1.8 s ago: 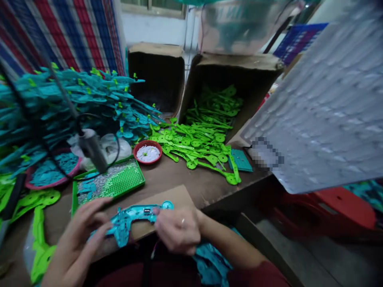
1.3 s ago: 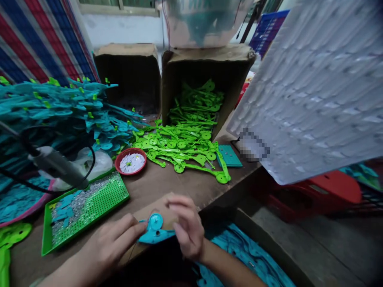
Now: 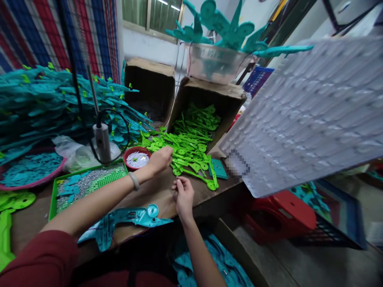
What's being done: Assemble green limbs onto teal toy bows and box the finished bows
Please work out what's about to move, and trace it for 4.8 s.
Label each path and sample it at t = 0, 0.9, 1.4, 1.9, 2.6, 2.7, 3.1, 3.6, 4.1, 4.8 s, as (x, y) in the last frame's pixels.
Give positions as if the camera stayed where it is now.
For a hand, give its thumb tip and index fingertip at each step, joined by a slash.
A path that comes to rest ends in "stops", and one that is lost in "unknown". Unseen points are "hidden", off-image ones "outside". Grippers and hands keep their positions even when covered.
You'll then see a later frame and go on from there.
green bow limb half: hidden outside (51, 274) outside outside outside (85, 254) (82, 200) (81, 187) (60, 191)
left hand: (171, 155)/(173, 155) (37, 236)/(50, 234) outside outside outside outside (88, 261)/outside (65, 220)/(73, 205) (52, 212)/(63, 190) (59, 212)/(76, 200)
right hand: (179, 179)/(177, 178) (107, 224)/(113, 223) unknown

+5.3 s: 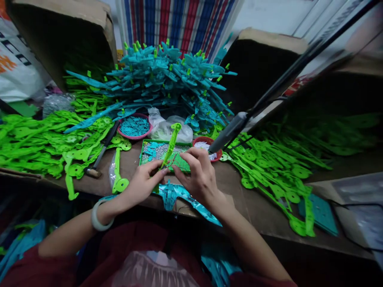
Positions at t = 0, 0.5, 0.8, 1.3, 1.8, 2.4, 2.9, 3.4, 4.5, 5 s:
green bow limb half: (169, 153) (172, 165) (177, 176) (185, 167) (184, 173) (191, 179) (190, 183) (197, 185) (235, 201) (223, 194)
left hand: (170, 169)/(171, 166) (174, 181)/(173, 181) (180, 191)/(181, 185) (186, 181)/(186, 186) (187, 177)/(180, 188) (181, 191)/(180, 194) (177, 195)/(181, 200) (190, 197)/(188, 201) (212, 215)/(211, 216) (200, 211)/(202, 211)
right hand: (178, 165)/(175, 156) (183, 178)/(176, 176) (189, 174)/(184, 174) (200, 166)/(198, 172) (195, 171)/(191, 174) (197, 183)/(193, 182) (196, 194)/(187, 184) (199, 187)/(205, 180) (259, 186)/(262, 194) (240, 191)/(243, 191)

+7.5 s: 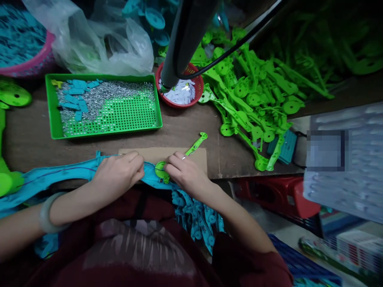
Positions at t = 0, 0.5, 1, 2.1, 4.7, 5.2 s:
teal toy bow body: (96, 167) (96, 167) (96, 167) (96, 178) (100, 166) (98, 173)
green bow limb half: (184, 155) (185, 154) (185, 154) (187, 154) (192, 142) (188, 147)
clear plastic blade insert: hidden hidden hidden hidden (180, 152) (241, 147)
left hand: (139, 164)/(135, 171) (138, 158)/(136, 164) (141, 162)/(135, 167) (150, 175)/(158, 163) (196, 181)/(206, 180) (181, 181)/(186, 153)
right hand: (166, 169)/(166, 171) (163, 175)/(157, 172) (161, 174)/(158, 171) (160, 172)/(156, 169) (193, 199)/(187, 196) (225, 159)/(228, 160)

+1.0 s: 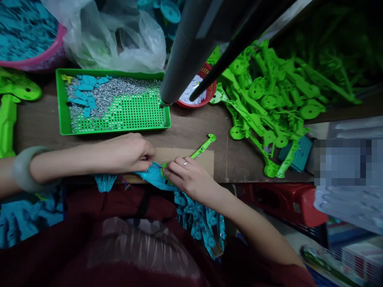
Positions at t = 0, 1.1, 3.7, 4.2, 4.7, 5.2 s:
teal toy bow body: (105, 180) (104, 176) (108, 165) (106, 172) (105, 163) (106, 163)
green bow limb half: (193, 156) (196, 156) (203, 146) (198, 150) (189, 148) (188, 148)
clear plastic blade insert: hidden hidden (187, 154) (252, 152) (207, 157) (196, 153)
left hand: (148, 162)/(141, 167) (156, 176)/(165, 164) (206, 187)/(215, 185) (189, 184)/(196, 156) (176, 178)/(174, 162) (174, 180)/(175, 162)
right hand: (167, 175)/(165, 172) (166, 173)/(162, 170) (202, 205)/(194, 200) (236, 164)/(238, 164) (196, 161)/(200, 157) (187, 157)/(191, 154)

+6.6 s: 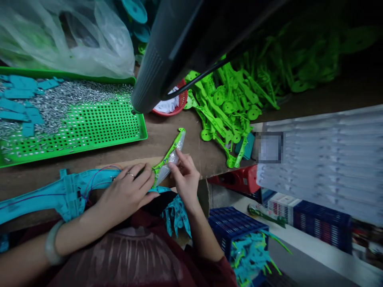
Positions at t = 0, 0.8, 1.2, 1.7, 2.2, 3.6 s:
teal toy bow body: (71, 193) (69, 194) (79, 187) (71, 202) (56, 220) (67, 205)
green bow limb half: (168, 155) (166, 156) (171, 158) (174, 165) (159, 188) (178, 174)
clear plastic blade insert: (172, 158) (175, 151) (172, 160) (172, 160) hidden (181, 169)
green bow limb cover: hidden hidden (247, 127) (249, 136) (177, 156) (179, 167)
left hand: (157, 190)/(154, 174) (154, 188)/(154, 174) (158, 191)/(155, 172) (162, 197)/(163, 175) (154, 182)/(153, 168) (156, 201)/(155, 177)
right hand: (170, 163)/(174, 148) (162, 181)/(154, 171) (242, 131)/(235, 124) (285, 154)/(267, 146) (149, 200)/(147, 173) (195, 150)/(186, 146)

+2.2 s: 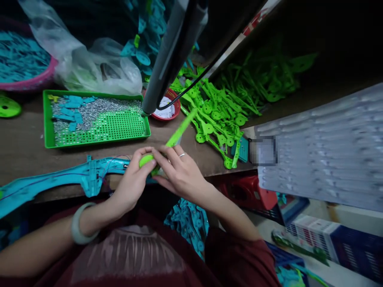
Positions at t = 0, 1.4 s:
green bow limb half: (160, 166) (175, 160)
green bow limb cover: (172, 140) (176, 155)
left hand: (156, 159)/(156, 151) (158, 183)/(158, 164)
right hand: (152, 175)/(151, 152) (187, 140)/(182, 141)

